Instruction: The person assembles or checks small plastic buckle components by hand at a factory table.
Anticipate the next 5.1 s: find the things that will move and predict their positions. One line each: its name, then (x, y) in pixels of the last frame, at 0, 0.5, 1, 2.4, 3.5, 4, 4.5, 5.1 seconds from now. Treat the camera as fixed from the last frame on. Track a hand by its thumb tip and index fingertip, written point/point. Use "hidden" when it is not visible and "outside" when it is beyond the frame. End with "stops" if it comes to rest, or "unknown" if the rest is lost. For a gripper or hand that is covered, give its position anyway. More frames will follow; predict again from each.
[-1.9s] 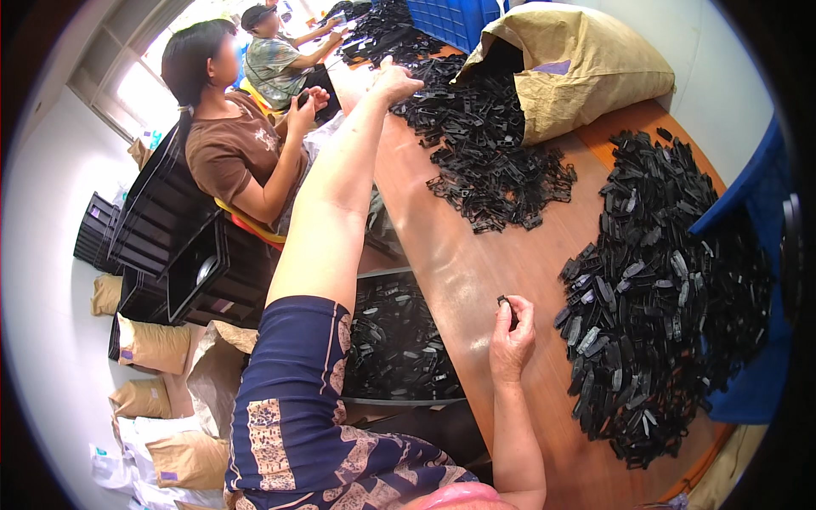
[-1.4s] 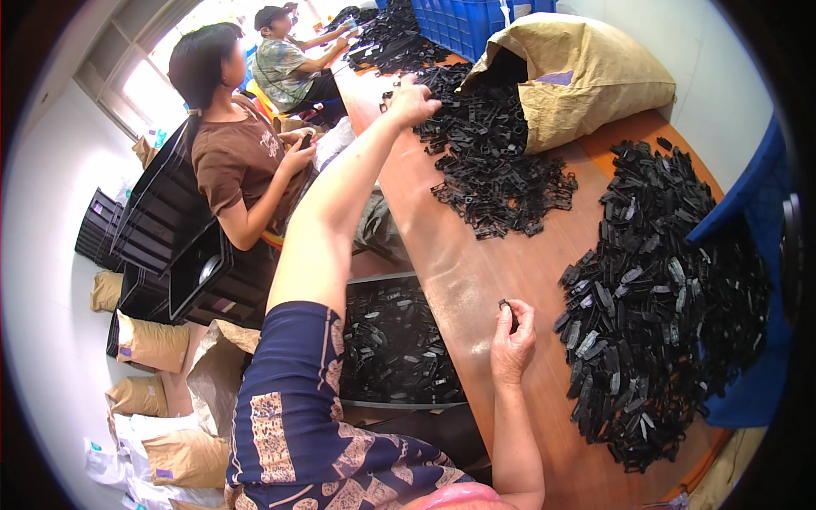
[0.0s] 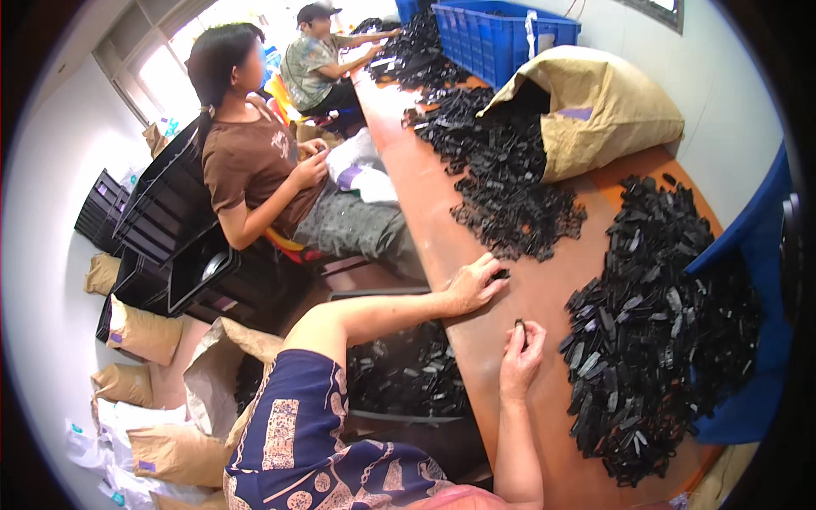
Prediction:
black plastic buckle frame: (522, 333) (518, 332) (515, 333) (514, 335) (512, 333) (512, 335) (518, 331) (515, 474)
black plastic buckle cover: (501, 274) (499, 273) (498, 271) (498, 270) (498, 269) (497, 271) (505, 267) (510, 454)
left hand: (502, 282)/(501, 270) (501, 281)/(499, 268) (500, 281)/(497, 268) (503, 278)/(499, 267) (502, 277)/(498, 266) (502, 279)/(498, 267) (508, 274)/(504, 264) (504, 459)/(516, 451)
right hand: (517, 326)/(519, 324) (515, 327)/(516, 326) (512, 327)/(514, 326) (510, 327)/(513, 327) (507, 327)/(512, 325) (507, 329)/(513, 327) (514, 327)/(518, 326) (520, 476)/(519, 471)

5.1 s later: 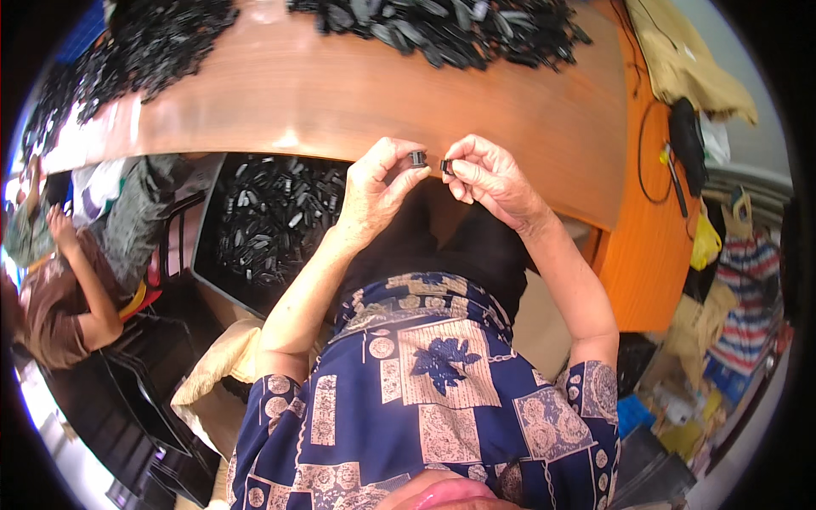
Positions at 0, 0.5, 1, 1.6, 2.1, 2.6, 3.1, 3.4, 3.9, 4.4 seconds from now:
black plastic buckle frame: (447, 167) (469, 189) (462, 198) (481, 198) hidden hidden hidden hidden hidden hidden
black plastic buckle cover: (417, 159) (454, 187) (449, 197) (470, 173) hidden hidden hidden hidden hidden hidden
black plastic buckle frame: hidden hidden hidden hidden hidden (509, 52) (556, 100) (551, 121) (484, 142) (467, 158)
black plastic buckle cover: hidden hidden hidden hidden hidden hidden hidden (431, 105) (446, 120) (449, 154)
left hand: (420, 169)/(417, 149) (451, 199)/(457, 177) (448, 209)/(450, 185) (468, 184)/(478, 167) (429, 73)/(430, 70) (457, 68)/(469, 53) (481, 121)/(496, 97) (402, 106)/(423, 87) (437, 111)/(452, 110) (451, 168)/(454, 142)
right hand: (455, 163)/(448, 160) (477, 186)/(472, 182) (467, 196)/(468, 194) (502, 182)/(447, 196) (501, 87)/(501, 64) (509, 62)/(507, 45) (567, 92)/(552, 77) (562, 113)/(547, 97) (496, 141)/(483, 138) (483, 153)/(472, 151)

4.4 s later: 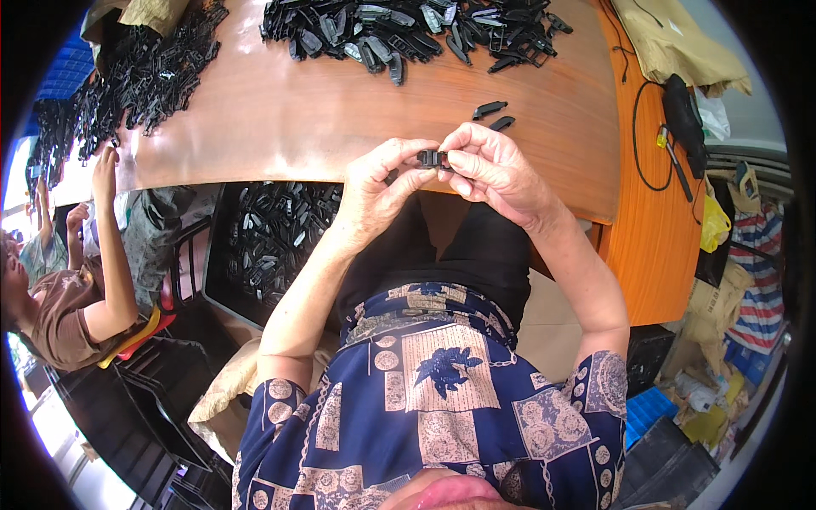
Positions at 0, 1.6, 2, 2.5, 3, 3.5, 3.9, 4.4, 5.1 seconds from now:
black plastic buckle cover: (390, 176) (270, 250) (306, 219) (362, 177) (424, 136) (425, 159) (424, 181) (421, 172) hidden
black plastic buckle frame: (502, 124) (502, 124) (490, 134) (495, 124) (453, 136) (441, 160) (439, 181) (434, 196) hidden
black plastic buckle frame: (488, 110) (488, 110) (488, 110) (488, 110) (488, 110) (488, 110) (488, 110) (488, 110) (474, 121)
left hand: (430, 172)/(431, 146) (282, 253)/(278, 243) (336, 95)/(350, 72) (378, 62)/(375, 47) (426, 149)/(434, 134) (426, 174)/(427, 150) (430, 192)/(427, 166) (423, 183)/(435, 161) (367, 78)/(352, 72)
right hand: (457, 153)/(447, 153) (356, 261)/(351, 219) (503, 137)/(503, 123) (495, 136)/(505, 133) (470, 141)/(463, 132) (456, 154)/(448, 150) (445, 177)/(448, 175) (446, 179)/(411, 195) (478, 110)/(489, 106)

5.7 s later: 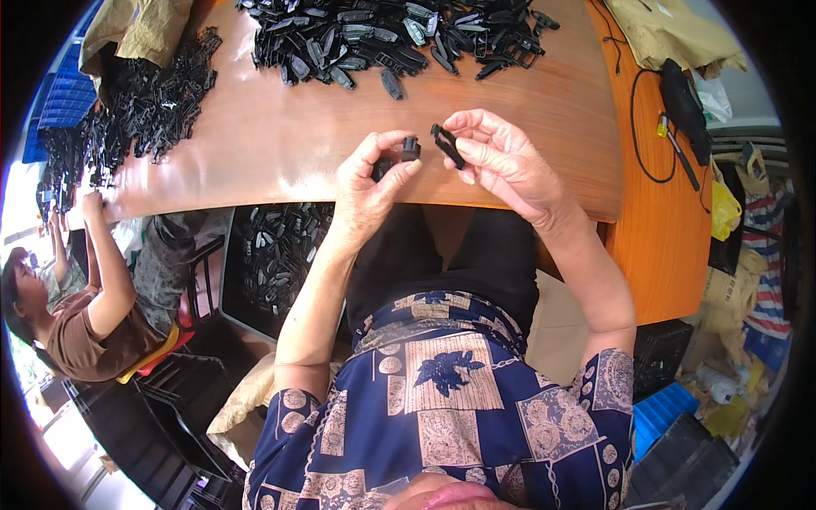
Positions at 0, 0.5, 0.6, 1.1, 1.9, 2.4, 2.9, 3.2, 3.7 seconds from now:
black plastic buckle frame: (447, 145) (444, 173) (442, 176) (434, 192) (430, 237) (410, 253) hidden hidden hidden
black plastic buckle cover: (409, 149) (421, 166) (419, 171) (421, 191) (415, 238) (397, 236) hidden hidden hidden
black plastic buckle cover: (381, 168) (385, 184) (384, 189) hidden hidden hidden (292, 255) (321, 192) (375, 96)
black plastic buckle frame: hidden hidden hidden hidden hidden hidden (486, 65) (489, 66) (495, 84)
left hand: (416, 165)/(408, 136) (418, 180)/(413, 158) (414, 184)/(412, 161) (417, 204)/(415, 182) (413, 248)/(412, 228) (389, 249)/(395, 234) (302, 264)/(296, 247) (329, 146)/(344, 123) (371, 106)/(372, 95)
right hand: (463, 140)/(448, 129) (451, 167)/(437, 162) (449, 170)/(437, 166) (442, 191)/(436, 190) (428, 233)/(434, 240) (406, 240)/(380, 251) (383, 229)/(370, 188) (500, 83)/(490, 71) (480, 72)/(494, 73)

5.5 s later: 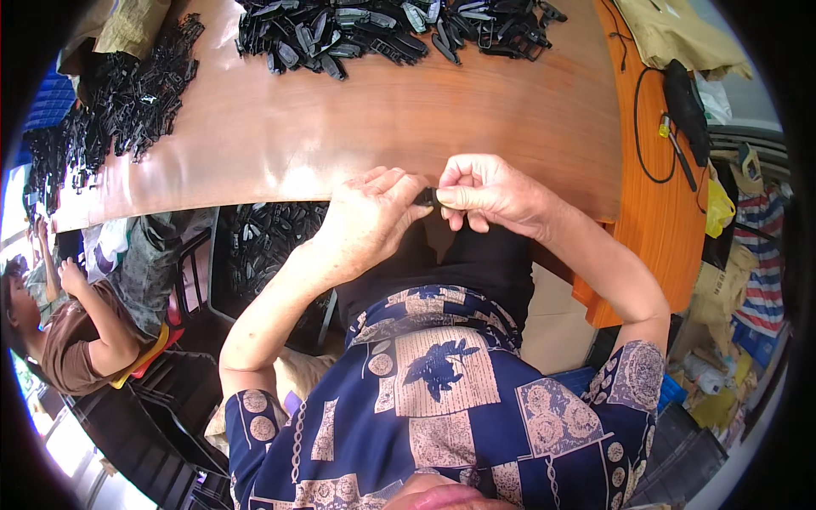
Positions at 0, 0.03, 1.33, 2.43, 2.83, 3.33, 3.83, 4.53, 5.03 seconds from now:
black plastic buckle frame: hidden hidden (473, 59) (455, 126) (443, 156) (414, 203) (406, 225) hidden hidden
black plastic buckle cover: hidden hidden hidden (425, 129) (425, 154) (399, 205) (391, 224) (294, 277) hidden
left hand: (423, 205)/(422, 180) (425, 204)/(424, 179) (377, 65)/(380, 56) (422, 143)/(415, 126) (421, 167)/(416, 148) (398, 216)/(393, 199) (394, 242)/(387, 226) (293, 281)/(310, 269) (331, 98)/(324, 83)
right hand: (441, 193)/(443, 195) (442, 189)/(441, 192) (479, 69)/(467, 35) (471, 124)/(461, 120) (452, 152)/(448, 147) (420, 199)/(420, 199) (396, 229)/(395, 230) (308, 283)/(304, 288) (440, 106)/(444, 94)

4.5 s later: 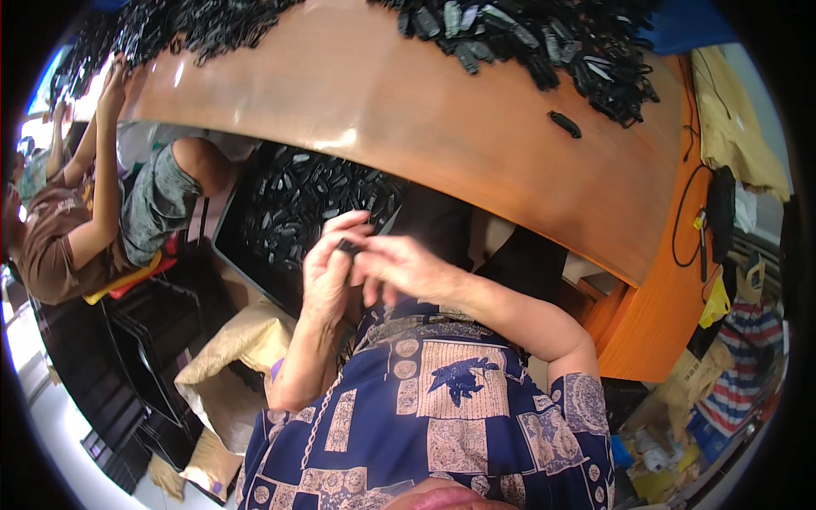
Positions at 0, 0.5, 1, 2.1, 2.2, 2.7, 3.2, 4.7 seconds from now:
black plastic buckle frame: (565, 124) (551, 114) (552, 126) (521, 213) (520, 218) (543, 196) hidden hidden
black plastic buckle cover: hidden hidden (462, 71) (511, 209) (511, 215) (544, 167) hidden hidden
black plastic buckle cover: hidden hidden hidden hidden hidden hidden (536, 71) (523, 129)
black plastic buckle frame: hidden hidden hidden hidden hidden hidden (578, 76) (552, 144)
left hand: (349, 250)/(365, 242) (450, 83)/(447, 66) (460, 86)/(455, 72) (505, 218)/(514, 195) (508, 227)/(515, 204) (548, 172)/(555, 167) (532, 79)/(525, 61) (507, 135)/(509, 127)
right hand: (362, 257)/(349, 259) (548, 138)/(555, 128) (557, 141)/(563, 137) (529, 214)/(527, 211) (529, 220)/(524, 218) (563, 180)/(522, 181) (577, 98)/(591, 81) (561, 146)/(559, 142)

